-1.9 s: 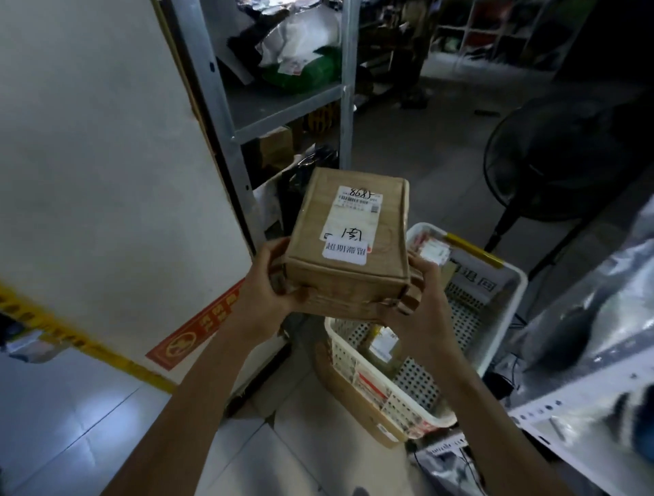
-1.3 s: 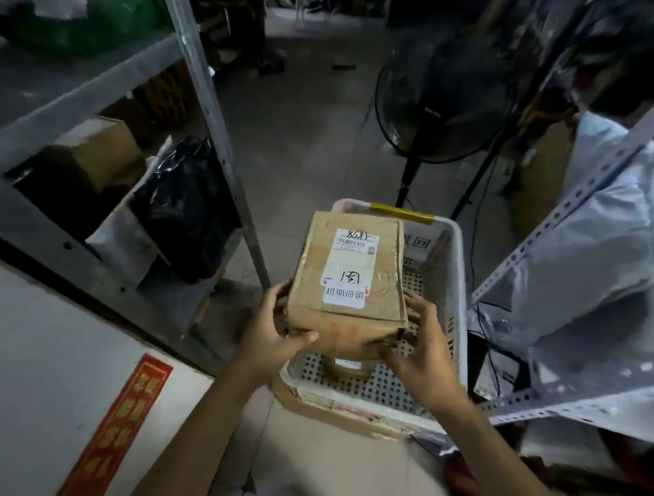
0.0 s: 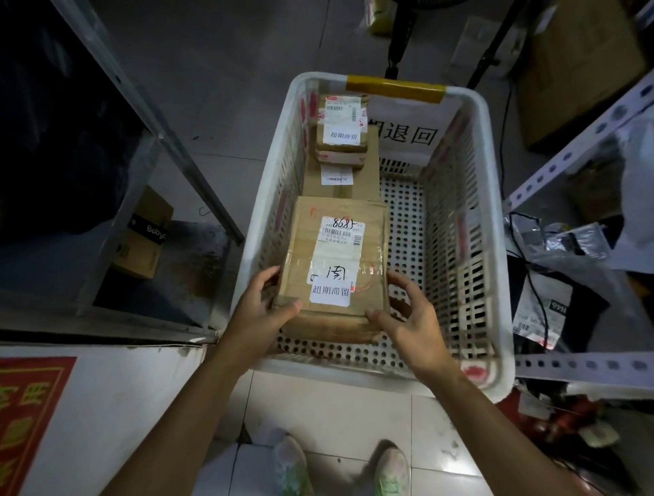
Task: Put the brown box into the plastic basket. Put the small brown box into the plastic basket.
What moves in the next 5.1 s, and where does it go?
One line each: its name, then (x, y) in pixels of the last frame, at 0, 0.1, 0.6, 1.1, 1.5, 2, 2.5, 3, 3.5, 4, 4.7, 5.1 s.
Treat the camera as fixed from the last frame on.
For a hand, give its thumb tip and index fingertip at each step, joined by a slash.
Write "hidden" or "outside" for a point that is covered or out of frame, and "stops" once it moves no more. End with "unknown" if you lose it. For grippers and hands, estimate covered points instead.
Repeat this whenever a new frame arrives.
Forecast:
left hand: (299, 304)/(283, 267) (301, 301)/(287, 263) (306, 295)/(291, 259) (310, 298)/(291, 260) (310, 299)/(294, 263) (304, 298)/(292, 267) (306, 185)/(298, 142) unknown
right hand: (367, 310)/(382, 272) (367, 312)/(382, 273) (362, 302)/(376, 268) (360, 297)/(373, 262) (360, 300)/(371, 266) (360, 298)/(372, 269) (395, 174)/(407, 131) unknown

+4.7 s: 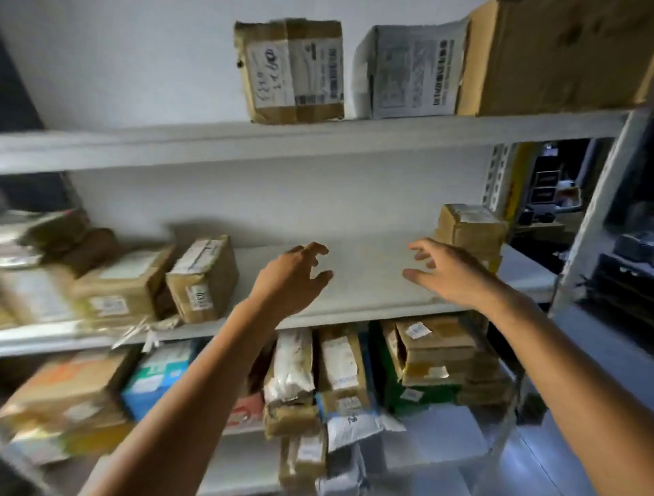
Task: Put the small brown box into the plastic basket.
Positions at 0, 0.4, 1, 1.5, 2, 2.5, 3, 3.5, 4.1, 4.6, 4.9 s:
small narrow brown box labeled 0332: (203, 278) (203, 278) (203, 278) (201, 281) (202, 279) (204, 280) (202, 275) (283, 269) (542, 320) outside outside
left hand: (333, 271)/(328, 248) (159, 309)/(154, 283) (147, 300)/(142, 273) (181, 291)/(165, 267) (187, 298)/(169, 267) (185, 279)/(177, 266) (181, 283)/(176, 265) (258, 284)/(260, 253) (517, 339)/(525, 299) outside outside
right hand: (401, 272)/(409, 246) (262, 288)/(265, 261) (199, 279)/(207, 260) (198, 262)/(212, 251) (194, 260)/(215, 249) (205, 267)/(221, 253) (203, 272)/(220, 251) (282, 274)/(299, 247) (561, 340)/(594, 309) outside unknown

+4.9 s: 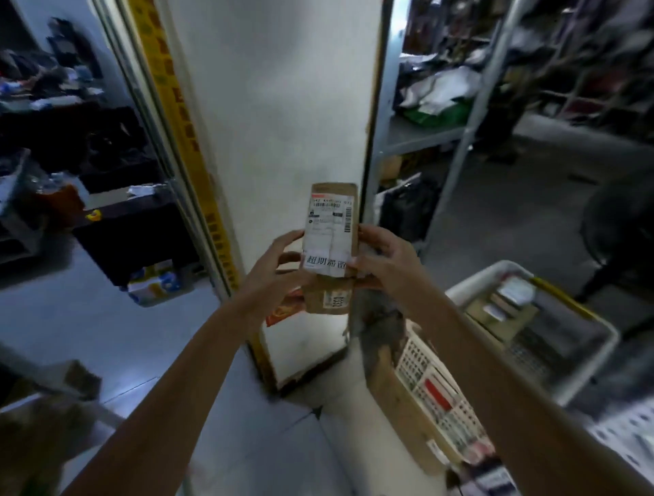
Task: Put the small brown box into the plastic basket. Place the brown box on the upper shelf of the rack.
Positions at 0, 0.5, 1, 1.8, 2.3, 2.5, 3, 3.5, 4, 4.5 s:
small narrow brown box labeled 0332: (330, 246) (474, 257) (495, 277) (494, 312) (493, 315) (493, 314) (491, 317) (491, 317) (491, 317) hidden
left hand: (318, 269)/(307, 229) (467, 272)/(461, 240) (482, 277)/(488, 260) (487, 310)/(491, 296) (481, 318)/(489, 298) (481, 317)/(488, 298) (482, 294)/(488, 286) (496, 188)/(498, 177) (413, 135)/(405, 113) (125, 226)/(83, 192)
right hand: (346, 260)/(350, 228) (490, 270)/(499, 252) (500, 283)/(515, 272) (493, 318)/(509, 310) (493, 320)/(510, 311) (493, 320)/(509, 313) (508, 306)/(518, 303) (548, 203)/(561, 193) (456, 137)/(455, 121) (225, 185)/(206, 153)

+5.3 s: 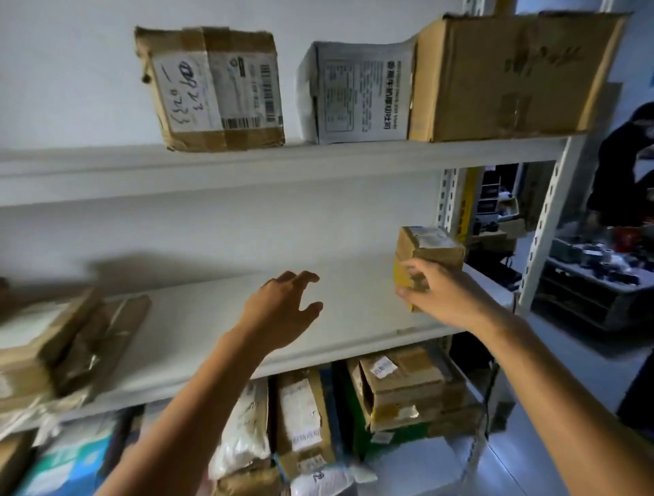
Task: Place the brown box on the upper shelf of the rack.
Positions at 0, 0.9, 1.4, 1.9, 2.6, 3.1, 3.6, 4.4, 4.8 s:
brown cardboard box labeled 0410: (36, 343) (36, 343) (36, 343) (28, 357) (24, 333) (145, 312) (266, 306) (289, 308) (324, 307)
left hand: (322, 298)/(319, 271) outside outside outside outside (80, 335)/(78, 300) (214, 319)/(219, 284) (237, 331)/(244, 289) (273, 327)/(273, 288)
right hand: (391, 289)/(399, 264) (40, 353)/(50, 317) (26, 339)/(54, 311) (28, 338)/(67, 308) (23, 343)/(57, 299) (137, 334)/(169, 289) (267, 327)/(294, 283) (301, 337)/(309, 309) (339, 339)/(363, 289)

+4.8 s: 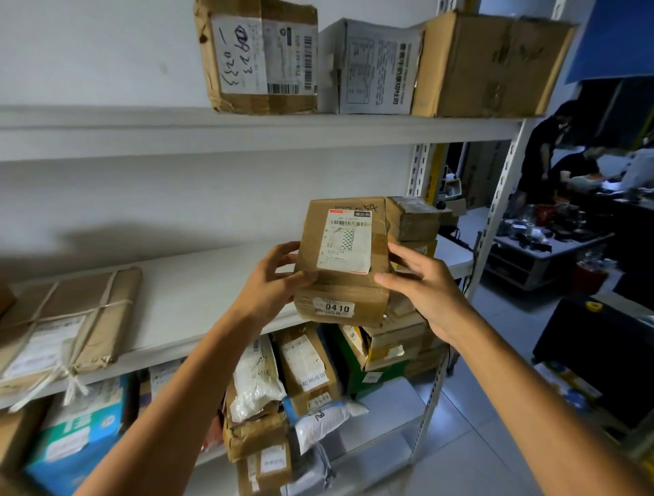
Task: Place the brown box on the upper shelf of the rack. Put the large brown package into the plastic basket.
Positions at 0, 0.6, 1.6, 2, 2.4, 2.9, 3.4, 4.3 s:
brown cardboard box labeled 0410: (344, 259) (376, 255) (338, 250) (341, 256) (349, 262) (366, 264) (369, 264) (367, 253)
left hand: (312, 272)/(305, 241) (367, 263)/(347, 227) (312, 256)/(307, 230) (332, 254)/(323, 234) (354, 253)/(342, 238) (370, 248)/(352, 234) (370, 249)/(360, 237) (114, 331)/(96, 303)
right hand: (373, 276)/(384, 238) (419, 277)/(423, 245) (372, 259)/(383, 231) (380, 255)/(386, 234) (393, 249)/(394, 233) (405, 248)/(406, 236) (407, 245)/(405, 232) (226, 282)/(221, 259)

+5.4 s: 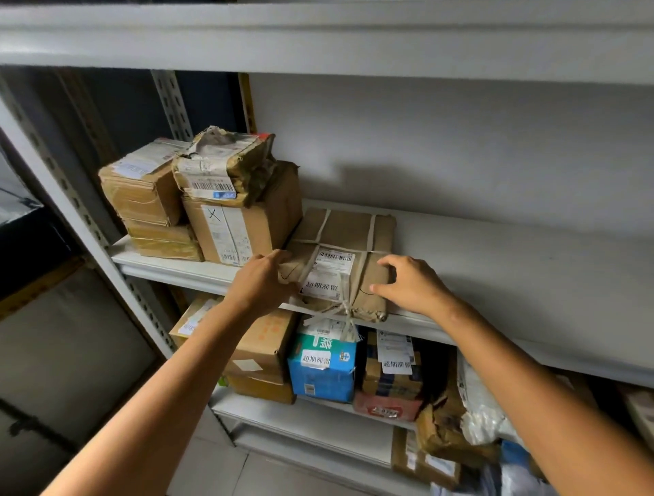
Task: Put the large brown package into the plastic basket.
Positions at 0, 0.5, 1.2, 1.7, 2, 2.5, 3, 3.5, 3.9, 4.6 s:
large flat brown package tied with string: (337, 262) (345, 271) (356, 280) (355, 288) (353, 290) (353, 293) (371, 281) (448, 282) (532, 321) outside
left hand: (301, 285)/(289, 252) (303, 292)/(292, 270) (303, 306)/(304, 277) (304, 324)/(301, 284) (303, 331)/(303, 290) (301, 327)/(306, 291) (315, 328)/(323, 280) (413, 343)/(424, 287) (545, 420)/(577, 357) outside
right hand: (367, 289)/(378, 261) (382, 295)/(398, 280) (392, 313)/(408, 273) (387, 333)/(406, 287) (389, 341)/(407, 293) (392, 339)/(405, 294) (414, 342)/(428, 289) (539, 377)/(557, 314) outside outside

